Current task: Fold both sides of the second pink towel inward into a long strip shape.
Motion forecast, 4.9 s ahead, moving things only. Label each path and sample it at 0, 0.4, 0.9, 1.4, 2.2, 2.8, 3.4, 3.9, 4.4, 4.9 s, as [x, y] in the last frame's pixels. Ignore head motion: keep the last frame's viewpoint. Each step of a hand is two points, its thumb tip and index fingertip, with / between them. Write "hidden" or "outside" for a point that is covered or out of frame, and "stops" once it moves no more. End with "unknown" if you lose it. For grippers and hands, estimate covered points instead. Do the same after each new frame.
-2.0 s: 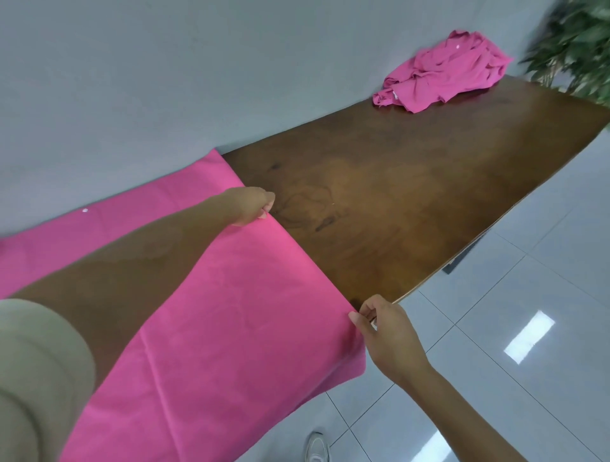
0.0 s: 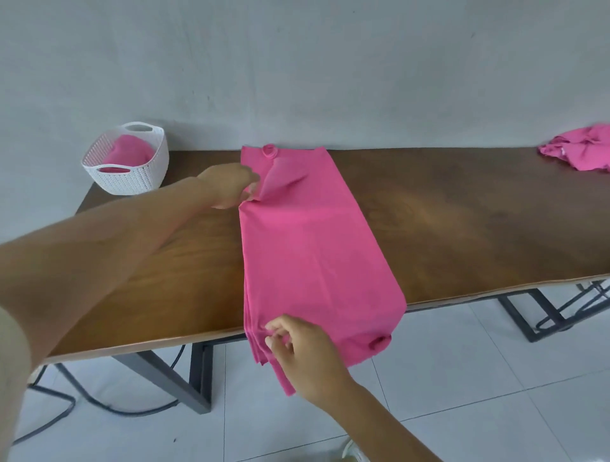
pink towel with a snap button: [313, 259] [311, 249] stops
left hand: [246, 199]/[245, 199] [280, 256]/[279, 250] [352, 287]/[339, 266] [351, 286]/[339, 264] [350, 286]/[339, 264] [350, 286]/[338, 264] [350, 286]/[339, 264] [351, 287]/[339, 265] [355, 294]/[344, 272] [315, 210]/[305, 205]
right hand: [271, 332]/[265, 326] [319, 328]/[313, 322] [413, 353]/[407, 352] [386, 332]/[386, 320] [395, 371]/[390, 362] [386, 390]/[385, 389] [396, 380]/[392, 389] [410, 365]/[410, 374] [403, 269]/[396, 269] [359, 224]/[355, 220]

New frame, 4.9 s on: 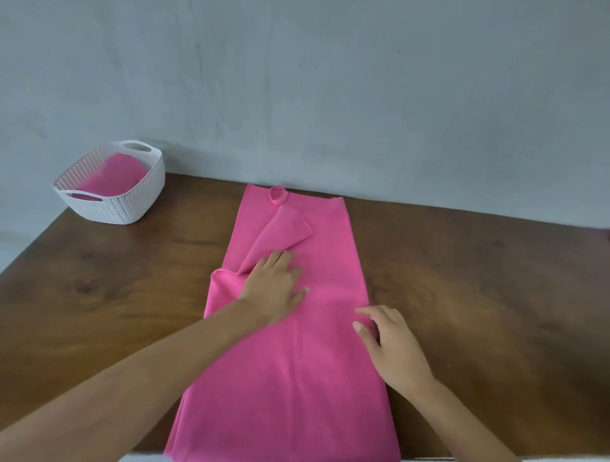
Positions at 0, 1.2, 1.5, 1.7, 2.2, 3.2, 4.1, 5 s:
pink towel with a snap button: [291, 333] [290, 291] [291, 287] [290, 280] [293, 277] [290, 273] [290, 296] [279, 347]
left hand: [307, 286]/[298, 273] [275, 210]/[257, 202] [260, 202]/[247, 213] [251, 190]/[240, 194] [257, 193]/[244, 195] [261, 179]/[258, 185] [253, 191]/[244, 196] [234, 196]/[231, 204]
right hand: [357, 320]/[355, 308] [300, 192]/[292, 191] [289, 200]/[283, 197] [287, 183]/[289, 185] [295, 179]/[292, 180] [312, 210]/[315, 205] [364, 224]/[371, 225] [395, 242]/[396, 242]

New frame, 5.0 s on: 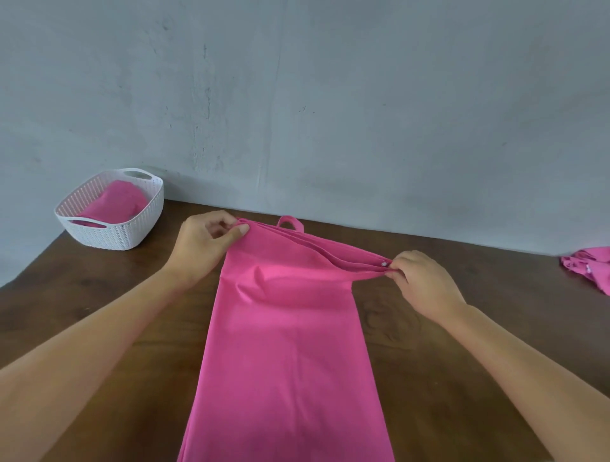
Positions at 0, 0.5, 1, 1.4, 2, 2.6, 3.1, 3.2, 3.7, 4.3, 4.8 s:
pink towel with a snap button: [289, 371] [287, 398] outside outside outside outside outside outside [335, 432] [341, 366] [334, 315]
left hand: [247, 228]/[243, 236] [226, 400]/[221, 424] outside outside outside outside [262, 417]/[263, 428] [263, 399]/[263, 411] [271, 327]/[265, 331] [283, 269]/[275, 275] [290, 230]/[283, 234]
right hand: [388, 270]/[388, 270] [387, 412]/[396, 416] outside outside outside outside [437, 412]/[434, 423] [431, 398]/[428, 408] [406, 334]/[410, 338] [394, 276]/[396, 280] [385, 242]/[385, 243]

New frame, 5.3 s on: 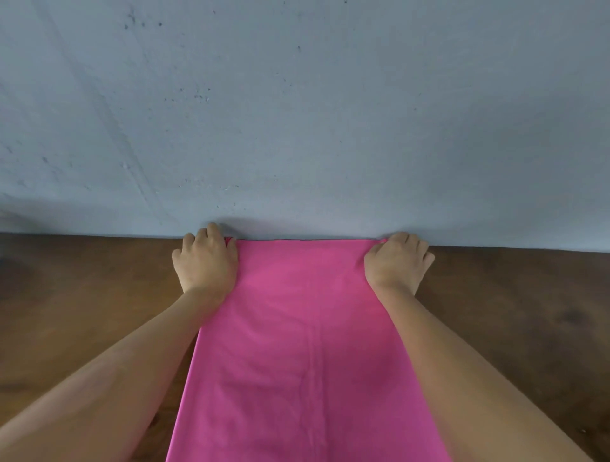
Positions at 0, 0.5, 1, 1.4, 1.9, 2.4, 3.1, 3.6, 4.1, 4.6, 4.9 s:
pink towel with a snap button: [308, 371] [309, 397] [318, 461] [318, 461] [318, 461] [318, 461] [323, 459] outside outside outside outside
left hand: [228, 243]/[214, 248] [309, 333]/[297, 296] [314, 349]/[302, 303] [314, 351]/[301, 306] [312, 353]/[300, 310] [387, 425]/[412, 400] [440, 450]/[431, 435] [414, 437]/[405, 404] [400, 433]/[386, 404] [281, 448]/[264, 416] [186, 448]/[180, 410]
right hand: [386, 246]/[395, 247] [378, 248]/[390, 245] [374, 357]/[395, 315] outside/[442, 440] outside outside outside outside unknown

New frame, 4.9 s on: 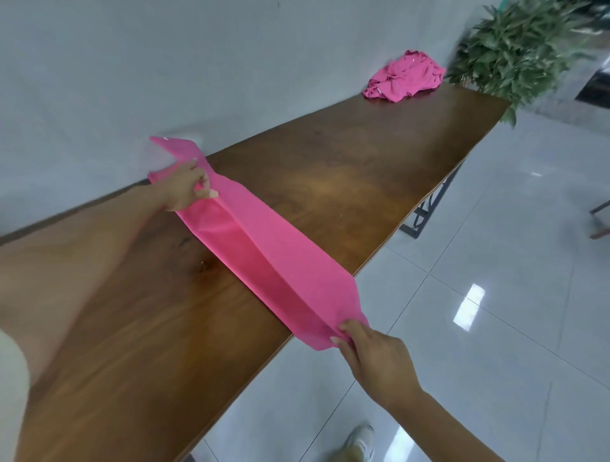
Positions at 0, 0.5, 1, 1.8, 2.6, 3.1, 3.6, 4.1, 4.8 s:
pink towel with a snap button: [262, 246] [264, 251] [260, 249] [268, 265] [253, 267] [241, 252] [229, 242] [228, 242] [233, 240]
left hand: [215, 194]/[203, 194] [238, 227]/[228, 208] [272, 255]/[257, 224] [280, 276]/[267, 265] [168, 217]/[167, 225] [183, 207]/[171, 210] [189, 202]/[171, 209] [161, 210]/[152, 220] [167, 189]/[157, 198]
right hand: [338, 337]/[345, 336] [345, 323]/[351, 314] [364, 276]/[360, 267] [342, 258]/[334, 251] [256, 213]/[247, 207] [217, 186]/[210, 177] [206, 174]/[192, 188] [197, 186]/[197, 184] [210, 177]/[209, 177]

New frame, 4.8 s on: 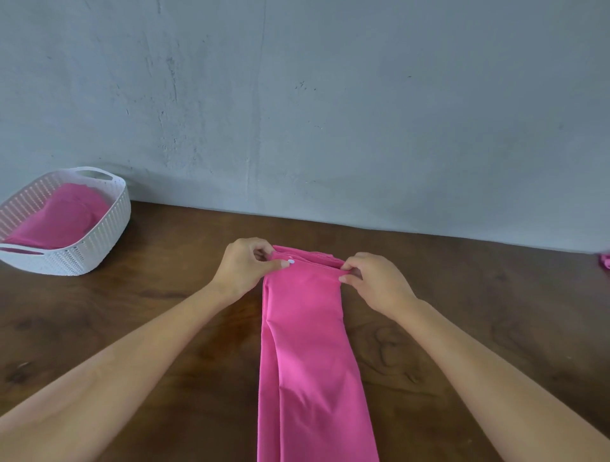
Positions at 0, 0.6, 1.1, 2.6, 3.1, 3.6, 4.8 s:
pink towel with a snap button: [313, 367] [323, 427] outside outside outside outside [384, 443]
left hand: [292, 265]/[277, 267] [298, 361]/[290, 354] outside outside outside outside [388, 375]/[371, 333]
right hand: [341, 274]/[341, 271] [349, 366]/[351, 363] outside outside outside outside [396, 305]/[400, 309]

